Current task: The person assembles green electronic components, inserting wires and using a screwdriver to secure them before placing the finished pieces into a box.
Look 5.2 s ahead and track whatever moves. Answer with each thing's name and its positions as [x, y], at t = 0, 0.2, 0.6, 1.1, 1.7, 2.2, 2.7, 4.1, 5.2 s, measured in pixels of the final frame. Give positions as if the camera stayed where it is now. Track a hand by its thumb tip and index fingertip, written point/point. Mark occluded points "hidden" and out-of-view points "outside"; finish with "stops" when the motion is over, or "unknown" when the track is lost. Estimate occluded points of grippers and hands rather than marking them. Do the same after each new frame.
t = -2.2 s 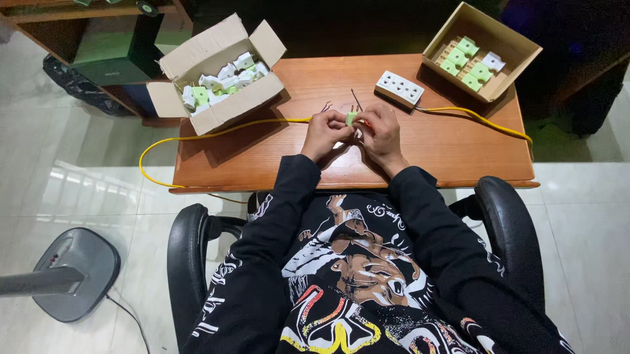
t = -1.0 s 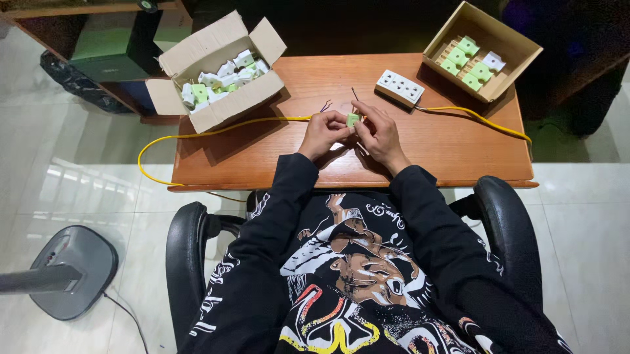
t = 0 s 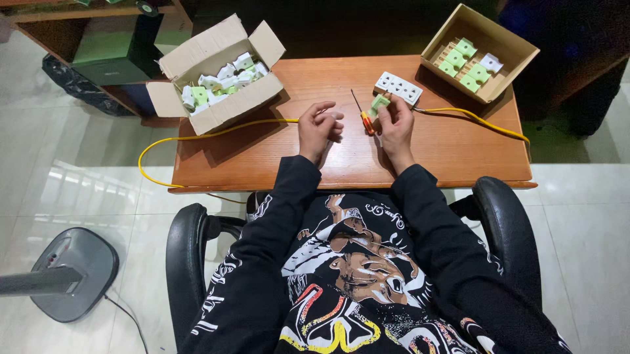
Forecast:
green two-pin plug: [379, 103] [388, 100] [403, 98] [408, 100] [370, 112] [362, 122] [371, 137] [279, 127] [284, 130]
red and yellow screwdriver: [363, 114] [363, 114] [363, 114] [346, 100] [325, 107] stops
left hand: [336, 115]/[334, 104] [318, 110]/[316, 99] [316, 124]/[316, 111] [366, 131]/[364, 120] [371, 121]/[364, 104] [362, 128]/[362, 115] [369, 137]/[368, 141] [286, 130]/[274, 125] [290, 137]/[281, 127]
right hand: [380, 104]/[382, 93] [390, 102]/[391, 93] [407, 100]/[409, 90] [410, 102]/[413, 93] [368, 115]/[375, 98] [374, 113]/[379, 100] [385, 110]/[379, 104] [340, 143]/[340, 136] [438, 112]/[436, 100]

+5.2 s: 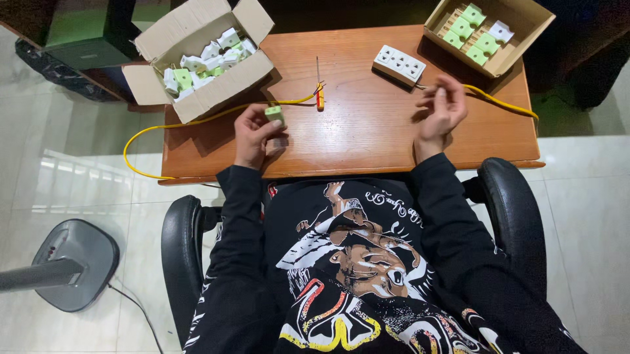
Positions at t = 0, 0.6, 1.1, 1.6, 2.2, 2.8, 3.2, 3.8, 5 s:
green two-pin plug: [275, 115] [301, 117] [286, 108] [251, 100] [335, 111] [289, 89] [272, 98] [325, 107] [347, 84]
red and yellow screwdriver: [320, 88] [320, 88] [320, 88] [320, 88] [323, 98] [333, 87] [343, 91] stops
left hand: [282, 122]/[272, 111] [305, 127]/[296, 115] [291, 117]/[288, 106] [254, 105]/[255, 99] [338, 119]/[335, 105] [295, 93]/[290, 85] [279, 102]/[273, 94] [329, 118]/[327, 103] [349, 93]/[344, 82]
right hand: [443, 89]/[441, 76] [399, 74]/[411, 44] [396, 80]/[405, 58] [329, 138]/[326, 109] [343, 114]/[329, 85] [346, 97]/[351, 89] [310, 124]/[306, 120] [330, 111]/[332, 105] [362, 82]/[362, 73]

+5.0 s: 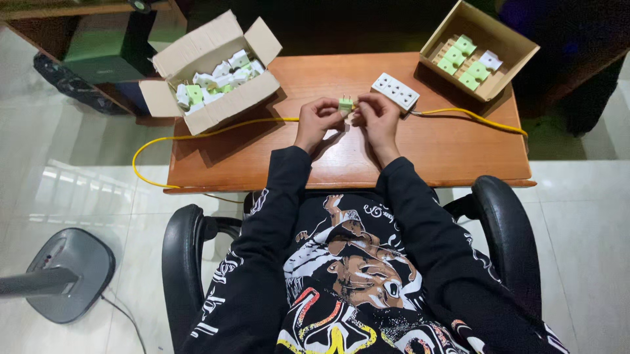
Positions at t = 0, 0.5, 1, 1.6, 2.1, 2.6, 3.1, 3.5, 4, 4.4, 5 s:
green two-pin plug: [345, 104] [304, 103] [322, 121] [325, 121] [331, 121] [338, 108] [343, 113] [345, 110] [327, 106] [321, 101] [318, 101]
red and yellow screwdriver: [341, 107] [341, 107] [341, 107] [341, 107] [341, 107] [341, 107] [341, 107] [346, 107] [352, 107] [356, 107] [352, 117]
left hand: [348, 113]/[343, 103] [305, 107]/[303, 100] [325, 127]/[323, 115] [328, 126]/[326, 116] [333, 128]/[330, 117] [341, 115]/[336, 105] [344, 117]/[340, 108] [348, 115]/[344, 107] [328, 110]/[327, 104] [324, 107]/[316, 100] [322, 107]/[312, 99]
right hand: [360, 103]/[360, 94] [353, 111]/[342, 106] [319, 129]/[328, 129] [325, 126]/[330, 125] [326, 120]/[332, 121] [345, 108]/[350, 89] [349, 112]/[346, 96] [348, 110]/[356, 86] [335, 114]/[334, 106] [367, 104]/[361, 99] [345, 115]/[349, 111]

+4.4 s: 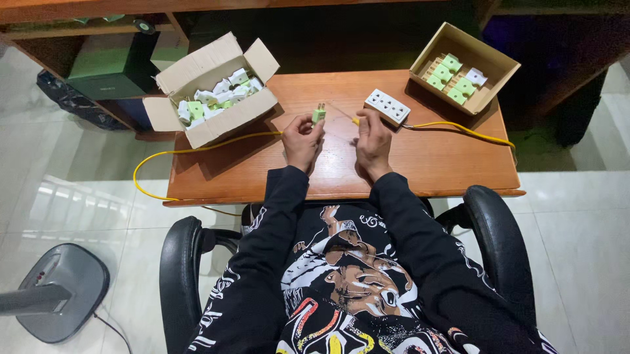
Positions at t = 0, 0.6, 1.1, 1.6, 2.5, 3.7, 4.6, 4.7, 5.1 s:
right hand: [363, 117]/[358, 112] [342, 128]/[346, 124] [349, 129]/[357, 122] [351, 125]/[361, 120] [348, 123]/[364, 118] [355, 121]/[365, 124] [351, 126]/[364, 123] [352, 123]/[364, 125] [355, 120]/[363, 120]

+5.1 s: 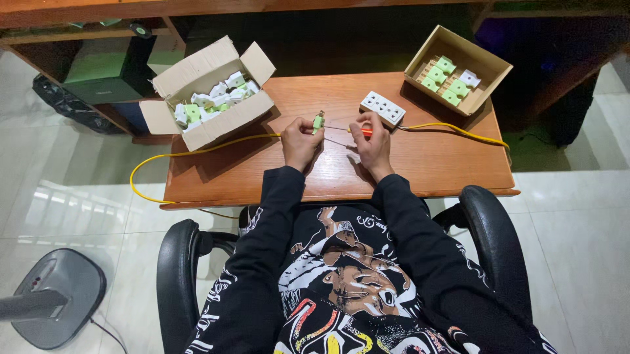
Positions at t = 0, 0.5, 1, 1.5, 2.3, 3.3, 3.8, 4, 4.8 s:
red and yellow screwdriver: [351, 131] [352, 128] [352, 131] [352, 128] [352, 129] [352, 128] [352, 128] [352, 128] [358, 115]

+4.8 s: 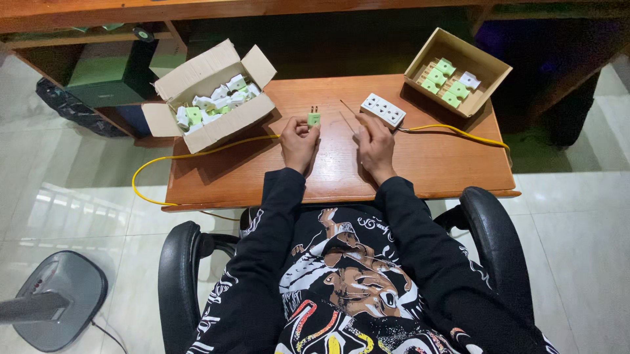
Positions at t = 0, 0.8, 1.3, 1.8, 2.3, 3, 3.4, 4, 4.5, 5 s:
green two-pin plug: [314, 119] [331, 129] [437, 63] [440, 72] [435, 75] stops
red and yellow screwdriver: [357, 116] [341, 121] [341, 121] [341, 121] [341, 121] [333, 125] [333, 126] [334, 126] [349, 121] [349, 123]
green two-pin plug: [193, 115] [193, 115] [193, 115] [193, 115] [193, 115] hidden hidden [279, 104] [328, 133] [321, 125]
left hand: [317, 127]/[311, 120] [340, 142]/[334, 119] [333, 133]/[323, 109] [334, 134]/[327, 113] [331, 137]/[329, 122] [189, 111]/[193, 100] [193, 112]/[200, 97] [287, 104]/[287, 90] [335, 143]/[328, 116] [330, 137]/[319, 104]
right hand: [361, 125]/[355, 115] [330, 133]/[333, 125] [441, 65]/[442, 64] [436, 83]/[439, 79] [379, 95]/[378, 96] [337, 140]/[336, 122] [338, 142]/[337, 122] [344, 136]/[338, 123] [345, 129]/[348, 130] [354, 125]/[357, 116]

